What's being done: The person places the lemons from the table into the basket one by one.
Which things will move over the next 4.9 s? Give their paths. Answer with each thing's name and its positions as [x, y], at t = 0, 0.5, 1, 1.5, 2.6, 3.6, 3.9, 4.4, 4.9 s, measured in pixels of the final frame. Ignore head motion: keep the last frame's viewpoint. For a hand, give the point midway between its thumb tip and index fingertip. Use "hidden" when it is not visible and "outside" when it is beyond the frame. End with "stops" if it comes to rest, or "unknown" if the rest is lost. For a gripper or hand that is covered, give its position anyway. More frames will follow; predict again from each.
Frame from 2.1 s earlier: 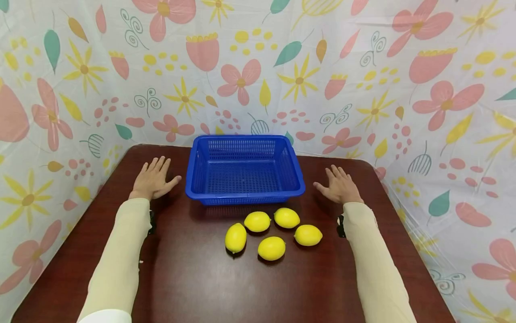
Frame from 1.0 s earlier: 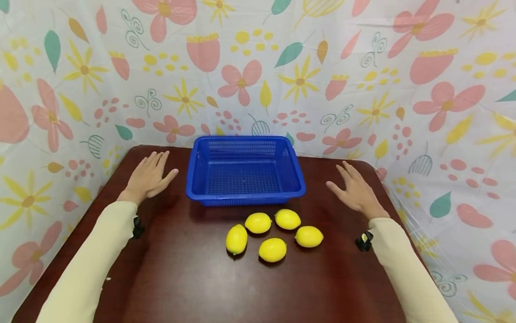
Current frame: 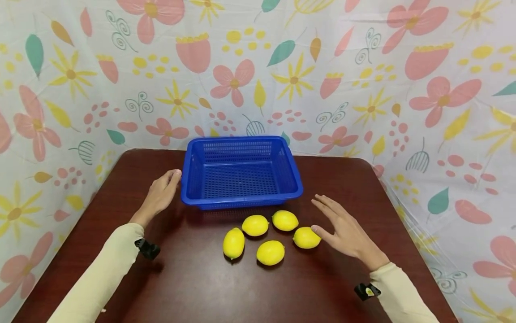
yellow lemon: [306, 238] [306, 238] [306, 238] [307, 237] [312, 188] [266, 148] [259, 151] [257, 159] [257, 165]
left hand: [188, 171] [196, 177] stops
right hand: [320, 215] [317, 229] [313, 238] [312, 238] [318, 189] [271, 149] [266, 152] [264, 159] [263, 164]

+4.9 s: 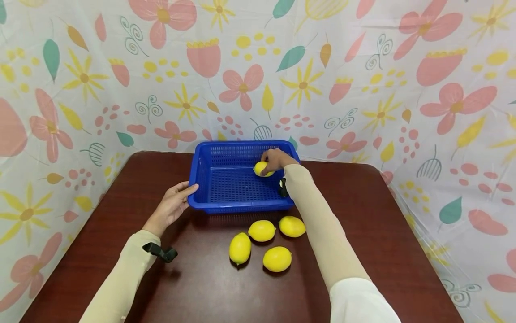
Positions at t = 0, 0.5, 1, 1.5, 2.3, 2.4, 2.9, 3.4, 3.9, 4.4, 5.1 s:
yellow lemon: [277, 259] [277, 259] [277, 259] [277, 259] [277, 259] [277, 259] [277, 259] [280, 257] [289, 236] [285, 201] [268, 166]
right hand: [270, 168] [268, 164] [278, 160] [285, 197] [284, 256] [284, 258] [284, 261] [286, 258] [295, 237] [291, 202] [273, 166]

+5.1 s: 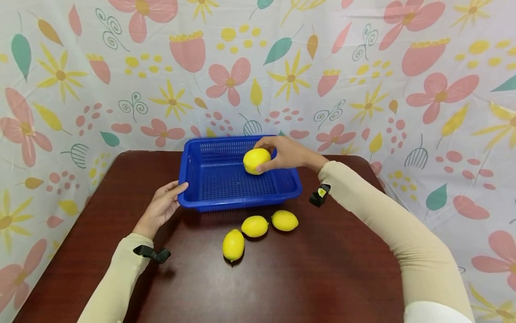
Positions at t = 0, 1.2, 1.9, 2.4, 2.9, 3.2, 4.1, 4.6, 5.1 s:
yellow lemon: [257, 161] [235, 156] [232, 164] stops
right hand: [263, 161] [242, 158] [240, 166] [239, 167] [241, 151] [254, 149] [298, 203] [295, 217] [291, 219]

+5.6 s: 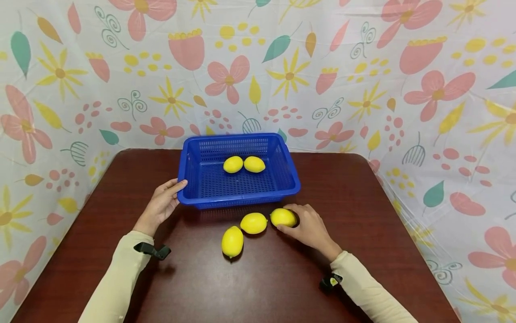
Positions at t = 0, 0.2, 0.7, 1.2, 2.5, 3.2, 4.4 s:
yellow lemon: [283, 218] [283, 219] [288, 211] [284, 193] [224, 155] [211, 152] [211, 167]
right hand: [289, 217] [289, 217] [295, 211] [290, 193] [230, 155] [218, 153] [217, 167]

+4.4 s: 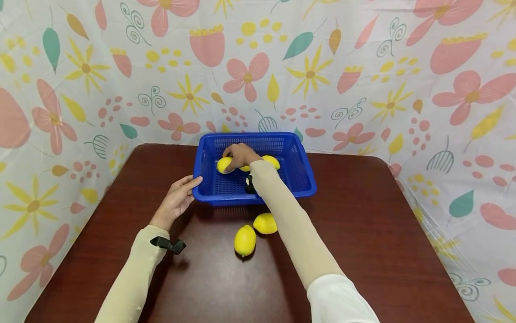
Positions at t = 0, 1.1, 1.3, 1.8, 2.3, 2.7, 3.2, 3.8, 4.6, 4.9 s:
yellow lemon: [266, 223] [266, 223] [266, 223] [266, 223] [266, 223] [266, 223] [267, 223] [269, 221] [279, 220] [285, 212]
right hand: [232, 165] [235, 143] [240, 151] [266, 191] [278, 218] [273, 222] [273, 223] [275, 221] [286, 220] [291, 212]

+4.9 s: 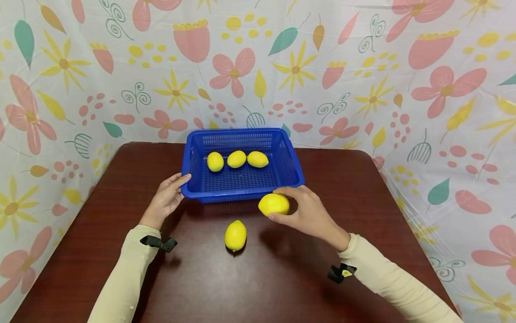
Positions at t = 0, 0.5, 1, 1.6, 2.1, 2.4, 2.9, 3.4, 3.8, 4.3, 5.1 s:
yellow lemon: [274, 205] [276, 182] [273, 166] [266, 158] [257, 159] [255, 161] [252, 166] [254, 174] [258, 176] [252, 177] [252, 177]
right hand: [280, 205] [281, 183] [279, 167] [271, 159] [263, 159] [261, 163] [259, 167] [259, 170] [259, 168] [262, 162] [263, 202]

